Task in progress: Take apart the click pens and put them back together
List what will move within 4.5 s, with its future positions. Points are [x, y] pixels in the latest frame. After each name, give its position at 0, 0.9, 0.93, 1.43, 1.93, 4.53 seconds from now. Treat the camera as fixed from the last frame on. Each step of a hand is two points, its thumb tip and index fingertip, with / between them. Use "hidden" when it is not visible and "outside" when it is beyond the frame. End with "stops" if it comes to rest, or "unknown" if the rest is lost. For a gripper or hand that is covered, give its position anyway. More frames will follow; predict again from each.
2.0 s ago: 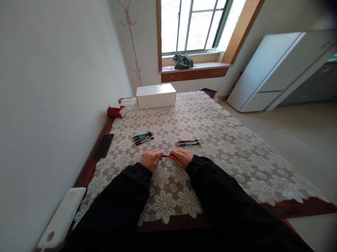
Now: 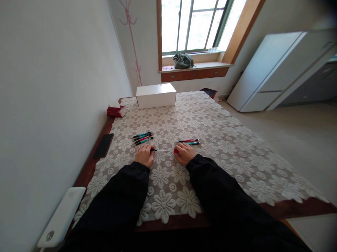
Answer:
left hand: [154, 152]/[155, 151] [159, 153]/[161, 152] [159, 153]/[160, 152] [159, 153]/[160, 150] [163, 158]/[163, 157] unknown

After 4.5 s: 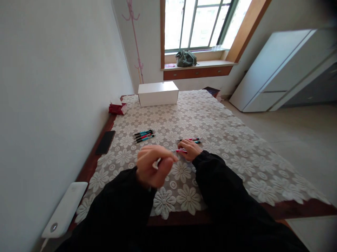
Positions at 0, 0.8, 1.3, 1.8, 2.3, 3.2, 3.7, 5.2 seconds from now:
red click pen barrel: [182, 150] [173, 156] [177, 151] [184, 147] [180, 147] [178, 147] [173, 150] [174, 154]
right hand: [178, 152]/[178, 151] [174, 156]/[173, 156] [176, 148]/[174, 145] [183, 142]/[184, 138] [179, 145]/[178, 142] [178, 149]/[173, 149] [174, 153]/[168, 153] [173, 154]/[173, 155]

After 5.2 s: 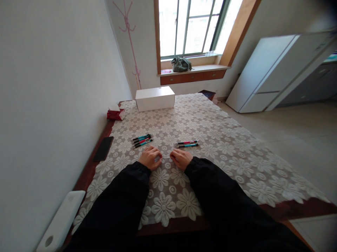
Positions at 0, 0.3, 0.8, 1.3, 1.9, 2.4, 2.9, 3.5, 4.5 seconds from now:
black pen grip section: hidden hidden [156, 153] [160, 152] stops
left hand: [161, 159]/[161, 159] [163, 159]/[163, 159] [160, 154]/[161, 150] [160, 154]/[162, 153] [163, 156]/[165, 154] [165, 155]/[165, 149] [165, 155]/[164, 150] [165, 155]/[160, 149] [165, 155]/[159, 148]

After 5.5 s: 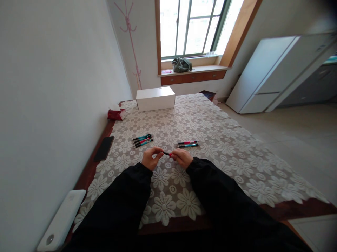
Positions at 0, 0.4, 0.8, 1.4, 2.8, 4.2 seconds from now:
red click pen barrel: [173, 155] [189, 147] stops
black pen grip section: [166, 153] [181, 148] stops
teal click pen: [144, 143] [144, 143] [144, 143] [144, 143] [169, 153] [168, 159]
left hand: [163, 154]/[163, 152] [153, 148]/[152, 143] [149, 149]/[149, 144] [148, 149]/[149, 143] [163, 160]/[171, 162] [170, 161]/[168, 159]
right hand: [171, 154]/[170, 158] [187, 147]/[185, 147] [189, 147]/[187, 148] [188, 145]/[186, 145] [172, 153]/[169, 153] [171, 160]/[174, 165]

